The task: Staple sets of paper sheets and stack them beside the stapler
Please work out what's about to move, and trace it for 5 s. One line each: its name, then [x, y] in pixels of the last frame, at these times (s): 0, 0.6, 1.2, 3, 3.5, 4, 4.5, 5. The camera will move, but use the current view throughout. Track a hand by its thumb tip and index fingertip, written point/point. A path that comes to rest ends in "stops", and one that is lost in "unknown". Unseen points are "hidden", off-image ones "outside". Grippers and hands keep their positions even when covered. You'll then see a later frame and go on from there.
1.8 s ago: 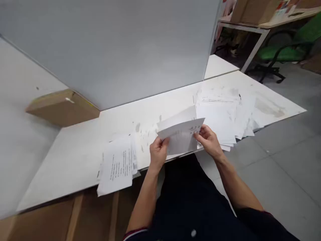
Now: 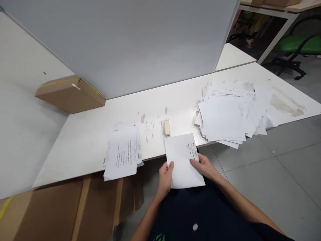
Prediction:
paper set with handwritten notes: [184, 161] [184, 156] [184, 156] [120, 150] [123, 151] [122, 153] stops
left hand: [174, 162]/[175, 162] [166, 150]/[163, 141] [164, 145]/[166, 135] [112, 154]/[112, 153] [115, 151]/[114, 151] [118, 140]/[109, 137] [179, 134]/[179, 128] [191, 138]/[197, 139]

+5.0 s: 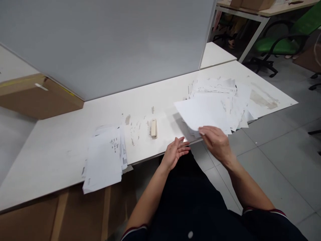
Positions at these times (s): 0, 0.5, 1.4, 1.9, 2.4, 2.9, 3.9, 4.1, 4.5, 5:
blank white paper set: [202, 115] [173, 152] [179, 158] [179, 162] [180, 171] [183, 151] [168, 144] [168, 150] [173, 148] [166, 149]
paper set with a single printed line: hidden hidden [205, 125] [183, 160] [187, 176] [191, 153] [185, 145] [180, 149] [204, 124] [209, 119]
left hand: [178, 138]/[185, 138] [171, 151]/[169, 147] [172, 158]/[175, 155] [173, 168]/[173, 162] [172, 186]/[170, 173] [171, 154]/[167, 153] [154, 145]/[156, 148] [158, 144]/[160, 145] [156, 145]/[157, 147] [149, 150]/[152, 146]
right hand: [201, 135]/[196, 133] [200, 137]/[196, 128] [204, 138]/[203, 138] [177, 193]/[175, 188] [198, 169]/[197, 162] [202, 148]/[202, 148] [199, 139]/[201, 144] [193, 140]/[199, 147] [214, 115]/[215, 121] [182, 143]/[183, 144]

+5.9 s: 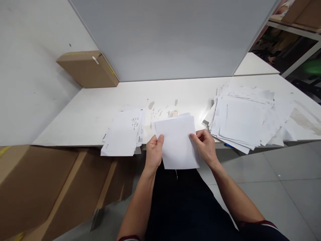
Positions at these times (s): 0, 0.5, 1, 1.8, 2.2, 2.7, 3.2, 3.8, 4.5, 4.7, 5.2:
blank white paper set: [177, 143] [185, 125] [186, 128] [213, 144] [201, 153] [196, 150] [195, 146] [194, 147] [131, 137] [123, 133] [123, 133]
left hand: [163, 135]/[167, 134] [170, 128]/[171, 128] [171, 129]/[174, 131] [174, 136]/[174, 130] [172, 126]/[176, 122] [170, 127]/[176, 121] [168, 129]/[176, 122] [168, 129]/[176, 122] [121, 130]/[117, 131] [114, 126]/[104, 120] [164, 144]/[166, 136]
right hand: [193, 134]/[197, 138] [198, 126]/[196, 121] [198, 131]/[198, 131] [222, 145]/[221, 144] [209, 149]/[207, 148] [203, 144]/[202, 145] [201, 142]/[199, 141] [200, 143]/[198, 141] [197, 150]/[195, 148] [222, 143]/[222, 140] [227, 138]/[226, 131]

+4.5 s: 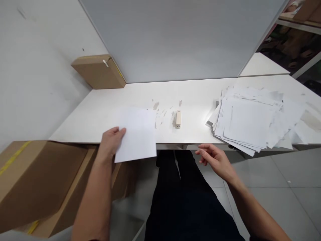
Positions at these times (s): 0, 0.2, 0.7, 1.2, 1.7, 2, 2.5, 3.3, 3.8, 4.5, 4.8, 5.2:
blank white paper set: [136, 135] [129, 131] stops
paper set with a single printed line: [246, 123] [246, 123] [246, 120] [233, 124] [189, 153] [189, 152] [178, 127] [177, 118] [180, 124] [193, 152] [197, 153] [195, 148]
left hand: [127, 128]/[124, 130] [121, 124]/[112, 119] [168, 143]/[169, 135] [193, 148]/[195, 144] [182, 150]/[185, 148] [179, 151]/[182, 148] [162, 141]/[152, 131] [161, 133]/[153, 124] [166, 128]/[166, 121] [166, 143]/[166, 140] [168, 135]/[171, 131] [170, 130]/[175, 120]
right hand: [200, 150]/[198, 147] [225, 144]/[226, 141] [231, 139]/[231, 132] [226, 143]/[221, 140] [211, 153]/[213, 147] [200, 152]/[201, 154] [190, 124]/[197, 129] [190, 121]/[193, 123] [189, 125]/[189, 122] [198, 146]/[196, 145] [202, 148]/[200, 144] [200, 144]/[199, 140]

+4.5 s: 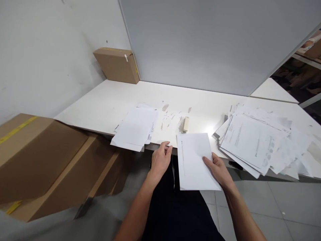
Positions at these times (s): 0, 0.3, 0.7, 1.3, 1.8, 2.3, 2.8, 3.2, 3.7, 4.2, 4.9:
paper set with a single printed line: [197, 161] [200, 164] [199, 158] [198, 158] [174, 160] [135, 131] [137, 125] [140, 119] [148, 115] stops
paper set with printed text: [248, 142] [248, 142] [248, 142] [248, 142] [248, 142] [248, 142] [248, 142] [248, 142] [248, 142] [254, 137] [254, 133]
small stack of stapled papers: [137, 129] [137, 129] [137, 129] [137, 129] [137, 129] [137, 129] [138, 127] [142, 119] [149, 115] stops
left hand: [172, 147]/[172, 143] [175, 139]/[178, 136] [178, 135]/[184, 125] [176, 136]/[185, 129] [153, 159]/[154, 156] [118, 143]/[121, 142] [133, 136]/[123, 133] [133, 129]/[113, 128] [144, 127]/[122, 122] [181, 138]/[181, 128] [193, 153]/[197, 147]
right hand: [203, 157]/[201, 155] [207, 159]/[204, 155] [206, 155]/[204, 151] [206, 154]/[204, 150] [185, 156]/[183, 150] [145, 131]/[146, 131] [172, 147]/[170, 141] [188, 153]/[183, 147] [241, 157]/[240, 148] [245, 155]/[245, 139] [241, 146]/[236, 142]

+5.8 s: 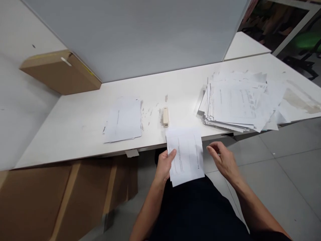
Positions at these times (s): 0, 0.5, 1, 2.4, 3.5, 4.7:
paper set with printed text: [186, 156] [185, 153] [171, 128] [167, 116] [185, 156] [185, 147]
left hand: [176, 150]/[179, 149] [171, 152]/[170, 148] [152, 144]/[138, 137] [152, 126]/[154, 123] [168, 159]/[162, 149] [158, 133]/[164, 122]
right hand: [208, 148]/[207, 148] [194, 152]/[196, 157] [178, 127]/[182, 128] [178, 117]/[176, 112] [191, 152]/[188, 146] [189, 144]/[189, 141]

